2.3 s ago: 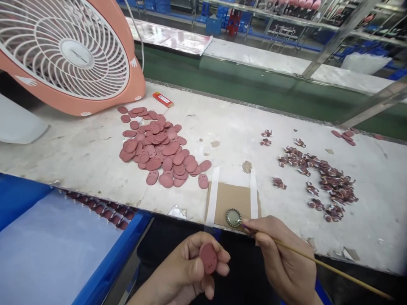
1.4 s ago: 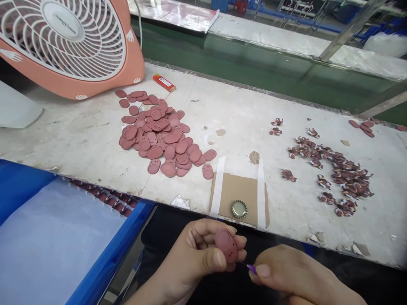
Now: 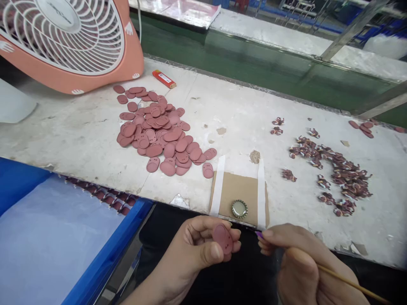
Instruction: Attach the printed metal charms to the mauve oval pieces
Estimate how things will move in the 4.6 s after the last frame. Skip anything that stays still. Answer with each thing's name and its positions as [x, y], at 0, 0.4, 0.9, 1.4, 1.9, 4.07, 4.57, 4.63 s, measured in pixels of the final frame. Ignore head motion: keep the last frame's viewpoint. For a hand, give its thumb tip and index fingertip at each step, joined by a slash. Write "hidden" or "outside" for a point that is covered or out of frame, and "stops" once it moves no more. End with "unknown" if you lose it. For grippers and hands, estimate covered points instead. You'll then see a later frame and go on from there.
wooden glue stick with purple needle tip: hidden hidden hidden [322, 240] [307, 278] [332, 239] outside outside
mauve oval piece: [223, 240] [226, 246] [223, 245] [222, 239] [227, 243] hidden [236, 248] [239, 250]
printed metal charm: [289, 175] [289, 175] [289, 175] [289, 175] [289, 175] [299, 193] [319, 222] [319, 225]
left hand: [229, 250]/[228, 231] [234, 261]/[231, 233] [230, 256]/[228, 232] [230, 248]/[228, 228] [237, 256]/[232, 230] unknown

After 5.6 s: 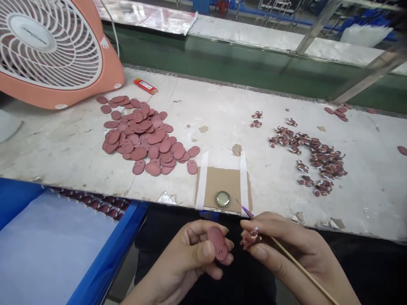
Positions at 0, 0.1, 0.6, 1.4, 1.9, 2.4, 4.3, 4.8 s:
wooden glue stick with purple needle tip: [289, 257] [279, 256] [258, 254] [249, 258] [248, 257] [245, 256] hidden [228, 256]
mauve oval piece: [218, 243] [215, 246] [207, 244] [206, 238] [205, 237] [203, 234] [188, 239] [192, 234]
printed metal charm: [250, 238] [241, 238] [220, 238] [210, 236] [208, 235] [206, 233] [194, 255] [197, 243]
left hand: [218, 244]/[222, 232] [214, 248]/[220, 239] [206, 246]/[212, 246] [203, 236]/[210, 241] [204, 234]/[210, 239] [203, 230]/[210, 234] [189, 250]/[197, 239] [193, 235]/[201, 235]
right hand: [250, 242]/[245, 225] [243, 245]/[232, 227] [225, 243]/[214, 233] [217, 240]/[197, 233] [217, 237]/[196, 234] [218, 232]/[202, 236] unknown

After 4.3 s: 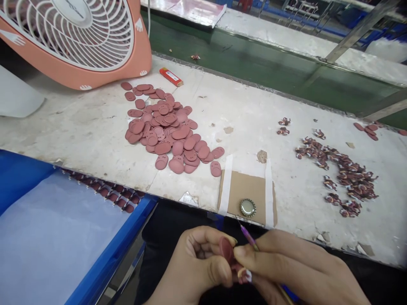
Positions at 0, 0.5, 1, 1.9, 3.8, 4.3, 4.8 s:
wooden glue stick with purple needle tip: hidden [275, 278] [278, 279] [278, 268] hidden hidden hidden
mauve oval piece: [226, 252] [225, 244] [226, 243] [230, 256] [134, 217] hidden hidden
mauve oval piece: [176, 166] [176, 166] [176, 166] [176, 166] [176, 166] [176, 166] [211, 219]
printed metal charm: [242, 274] [235, 256] [236, 255] [245, 288] [135, 212] hidden hidden
left hand: [237, 268]/[232, 251] [231, 247]/[232, 245] [233, 246]/[232, 244] [245, 284]/[240, 244] [135, 216]/[132, 211] [164, 207]/[154, 178] [206, 222]/[209, 218]

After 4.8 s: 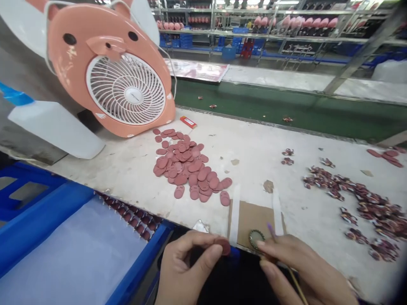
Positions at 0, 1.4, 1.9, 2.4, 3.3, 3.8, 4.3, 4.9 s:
wooden glue stick with purple needle tip: hidden [281, 275] [309, 283] [345, 294] hidden hidden [350, 287] [349, 276]
mauve oval piece: [222, 247] [248, 266] outside [249, 299] [252, 270] [251, 273] [243, 267] [243, 263]
left hand: [217, 248]/[220, 244] [257, 271]/[254, 249] outside [250, 303]/[262, 293] [259, 274]/[258, 255] [262, 283]/[258, 260] [249, 268]/[251, 253] [248, 266]/[250, 250]

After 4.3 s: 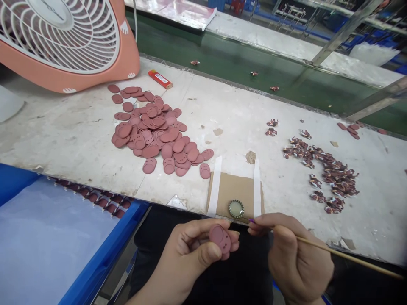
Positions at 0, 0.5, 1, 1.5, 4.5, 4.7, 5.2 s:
wooden glue stick with purple needle tip: [324, 247] [322, 237] [316, 253] [308, 276] [351, 263] [328, 282] [294, 269]
mauve oval piece: [220, 241] [221, 236] [226, 241] [223, 240] [239, 252] [241, 262] [233, 252]
printed metal charm: hidden hidden hidden hidden [275, 231] [265, 257] [244, 250]
left hand: [227, 244]/[229, 226] [226, 241]/[228, 223] [234, 247]/[233, 228] [231, 247]/[232, 228] [243, 252]/[241, 239] [248, 264]/[249, 257] [236, 249]/[241, 249]
right hand: [274, 220]/[256, 220] [260, 213]/[248, 214] unknown

